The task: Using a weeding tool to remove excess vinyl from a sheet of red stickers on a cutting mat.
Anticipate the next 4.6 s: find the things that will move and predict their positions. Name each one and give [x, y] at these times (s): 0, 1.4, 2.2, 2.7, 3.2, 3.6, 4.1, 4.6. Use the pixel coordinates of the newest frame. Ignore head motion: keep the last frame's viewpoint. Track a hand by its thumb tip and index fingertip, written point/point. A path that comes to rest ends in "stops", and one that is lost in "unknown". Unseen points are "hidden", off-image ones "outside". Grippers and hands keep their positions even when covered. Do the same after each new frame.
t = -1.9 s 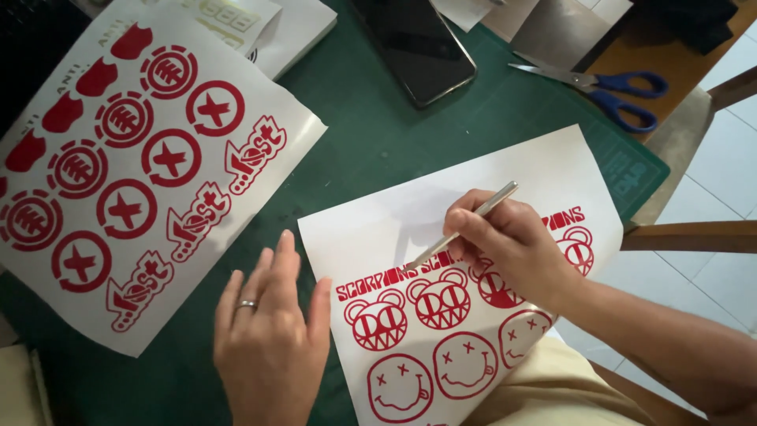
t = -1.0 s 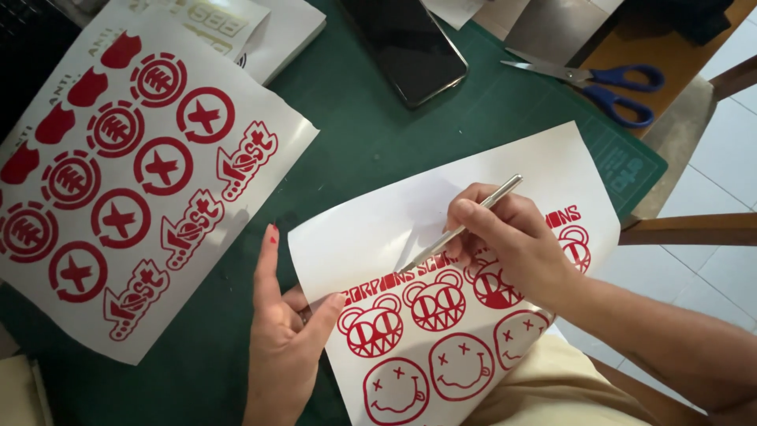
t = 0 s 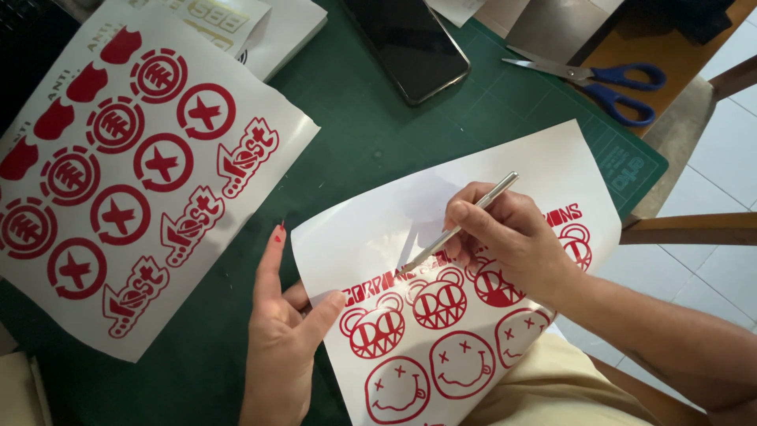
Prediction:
silver craft knife: [461, 221] [488, 226] [469, 231] stops
left hand: [335, 290]/[277, 234] [354, 312]/[291, 244] [364, 304]/[306, 252] [361, 303]/[309, 253] [363, 300]/[314, 248] [364, 296]/[335, 261] [365, 297]/[336, 264] [365, 295]/[338, 267]
right hand: [455, 208]/[448, 236] [489, 184]/[493, 220] [465, 210]/[454, 244] [465, 210]/[453, 244] [462, 212]/[451, 245] [462, 212]/[453, 246] [460, 212]/[451, 247] [456, 217]/[448, 250]

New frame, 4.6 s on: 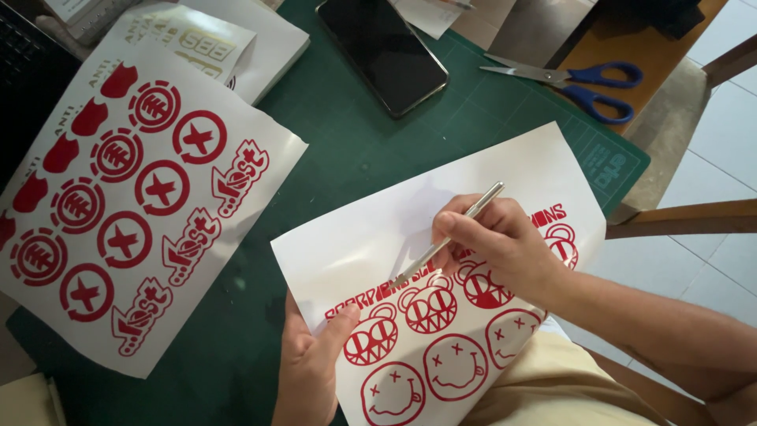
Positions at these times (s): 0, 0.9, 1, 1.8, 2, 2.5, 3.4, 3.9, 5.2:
silver craft knife: [451, 233] [446, 235] [445, 237] [436, 240] [436, 240] [438, 237] [448, 201] [470, 195] [470, 199]
sheet of red Scorpions, bear and smiley stickers: [441, 282] [441, 282] [441, 282] [441, 280] [441, 280] [439, 280] [439, 282] [423, 277] [422, 274]
left hand: [356, 300]/[333, 274] [348, 292]/[308, 258] [341, 290]/[293, 251] [368, 288]/[365, 272] [373, 279]/[366, 277] [376, 278]/[370, 276] [367, 292]/[356, 279] [356, 294]/[337, 278] [416, 293]/[359, 200]
right hand: [440, 219]/[435, 252] [436, 224]/[430, 257] [435, 226]/[429, 258] [426, 232]/[424, 264] [423, 234]/[423, 267] [426, 230]/[424, 264] [456, 183]/[443, 201] [465, 181]/[460, 206] [459, 190]/[455, 219]

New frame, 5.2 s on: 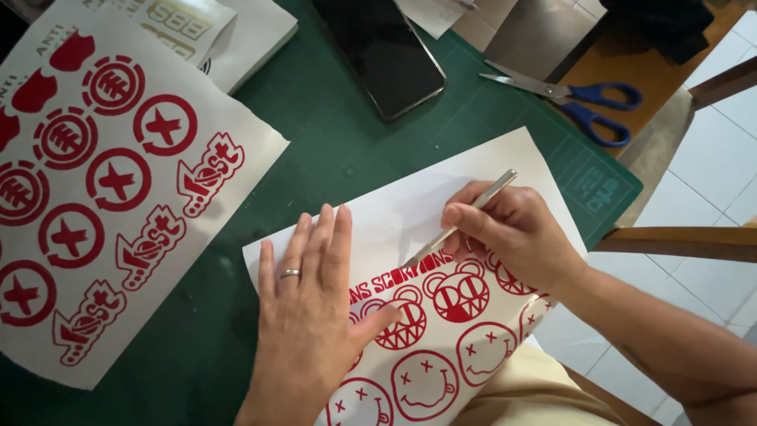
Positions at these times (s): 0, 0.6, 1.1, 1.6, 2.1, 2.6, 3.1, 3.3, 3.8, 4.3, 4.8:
silver craft knife: [461, 219] [461, 220] [460, 224] [464, 222] [481, 211] [496, 214] [483, 215] [483, 216] [481, 215] [484, 217] [501, 207]
left hand: [397, 311]/[343, 211] [391, 279]/[355, 202] [391, 277]/[356, 199] [393, 275]/[378, 210] [396, 272]/[390, 219] [385, 274]/[376, 215] [381, 259]/[384, 212] [390, 271]/[400, 244] [406, 276]/[412, 270] [401, 288]/[412, 267] [419, 258]/[417, 261]
right hand: [451, 210]/[444, 238] [454, 210]/[445, 233] [453, 215]/[444, 241] [453, 214]/[445, 247] [475, 187]/[465, 227] [491, 206]/[478, 224] [478, 205]/[469, 232] [473, 206]/[466, 236] [468, 208]/[462, 239] [474, 208]/[462, 239] [500, 186]/[484, 229]

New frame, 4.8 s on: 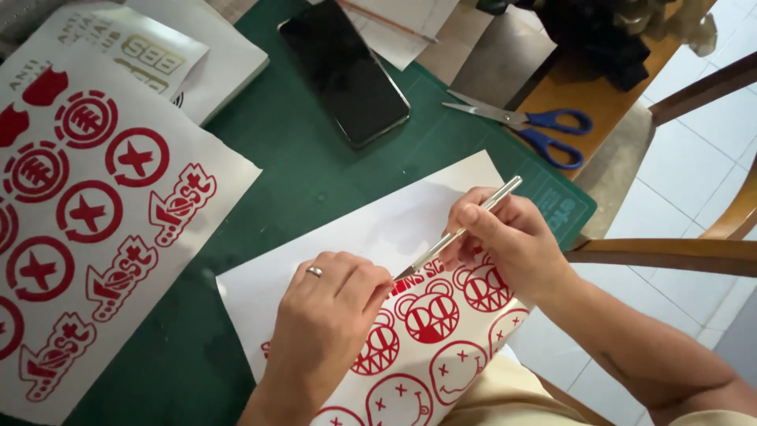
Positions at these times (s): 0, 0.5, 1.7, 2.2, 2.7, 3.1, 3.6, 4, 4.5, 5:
silver craft knife: [461, 227] [463, 235] [462, 228] [460, 229] [460, 230] [460, 233] [471, 233] [480, 204] [500, 206] [477, 205]
sheet of red Scorpions, bear and smiley stickers: [373, 317] [375, 317] [375, 316] [372, 315] [373, 315] [374, 314] [374, 316] [374, 318] [372, 321] [348, 318]
left hand: [387, 278]/[384, 282] [382, 286]/[377, 283] [403, 317]/[385, 256] [386, 288]/[384, 291] [383, 300]/[393, 287] [389, 298]/[390, 288] [407, 300]/[398, 294] [396, 294]/[387, 295] [396, 318]/[393, 283] [359, 296]/[349, 261]
right hand: [459, 208]/[448, 248] [464, 222]/[452, 241] [454, 217]/[453, 240] [454, 218]/[450, 236] [450, 224]/[442, 253] [452, 223]/[445, 252] [478, 214]/[485, 241] [495, 178]/[479, 206] [513, 192]/[491, 211] [495, 194]/[471, 204]

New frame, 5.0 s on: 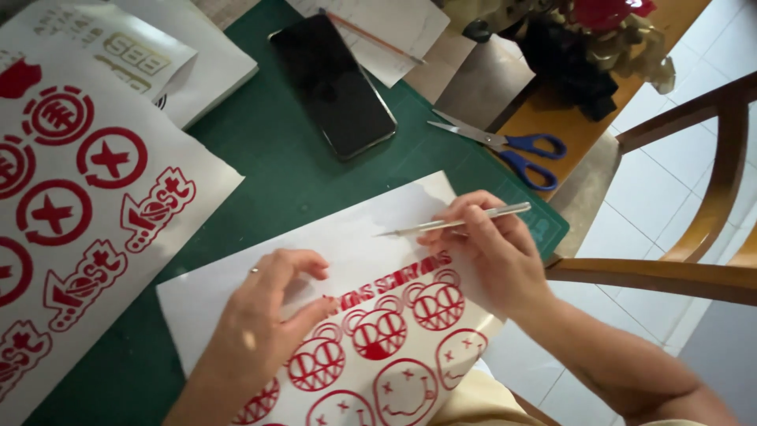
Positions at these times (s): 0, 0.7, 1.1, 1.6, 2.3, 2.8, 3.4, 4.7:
silver craft knife: [457, 221] [447, 251] [448, 246] [446, 242] [441, 243] [451, 234] [463, 230] [463, 227]
sheet of red Scorpions, bear and smiley stickers: [325, 330] [310, 345] [311, 344] stops
left hand: [338, 308]/[328, 273] [353, 294]/[346, 287] [385, 319]/[354, 262] [378, 312]/[358, 266] [378, 294]/[359, 257] [379, 283]/[375, 282] [376, 284]/[372, 284] [386, 281]/[377, 261]
right hand: [474, 211]/[451, 220] [448, 238]/[434, 256] [448, 229]/[439, 251] [446, 227]/[436, 248] [440, 230]/[428, 258] [463, 219]/[444, 238] [464, 217]/[452, 235] [463, 215]/[450, 237]

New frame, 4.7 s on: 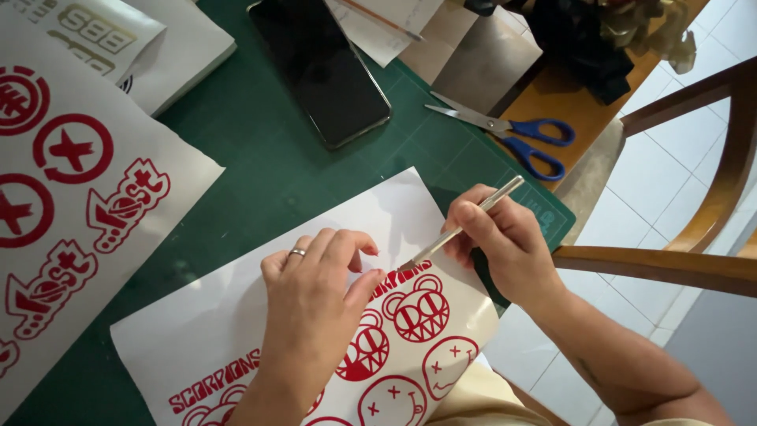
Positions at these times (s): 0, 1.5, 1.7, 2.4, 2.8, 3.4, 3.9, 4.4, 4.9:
silver craft knife: [464, 222] [486, 219] [481, 217] [476, 217] [476, 217] [476, 219] [483, 216] [495, 213] [500, 204]
left hand: [381, 278]/[372, 257] [383, 270]/[385, 269] [386, 273]/[387, 266] [389, 283]/[381, 242] [390, 270]/[379, 235] [401, 270]/[381, 230] [401, 272]/[389, 243] [393, 261]/[394, 259] [385, 253]/[388, 257]
right hand: [464, 209]/[450, 232] [481, 208]/[469, 227] [477, 205]/[464, 227] [476, 205]/[462, 225] [473, 205]/[462, 226] [472, 210]/[457, 231] [488, 200]/[471, 224] [504, 192]/[486, 218] [513, 210]/[487, 206]

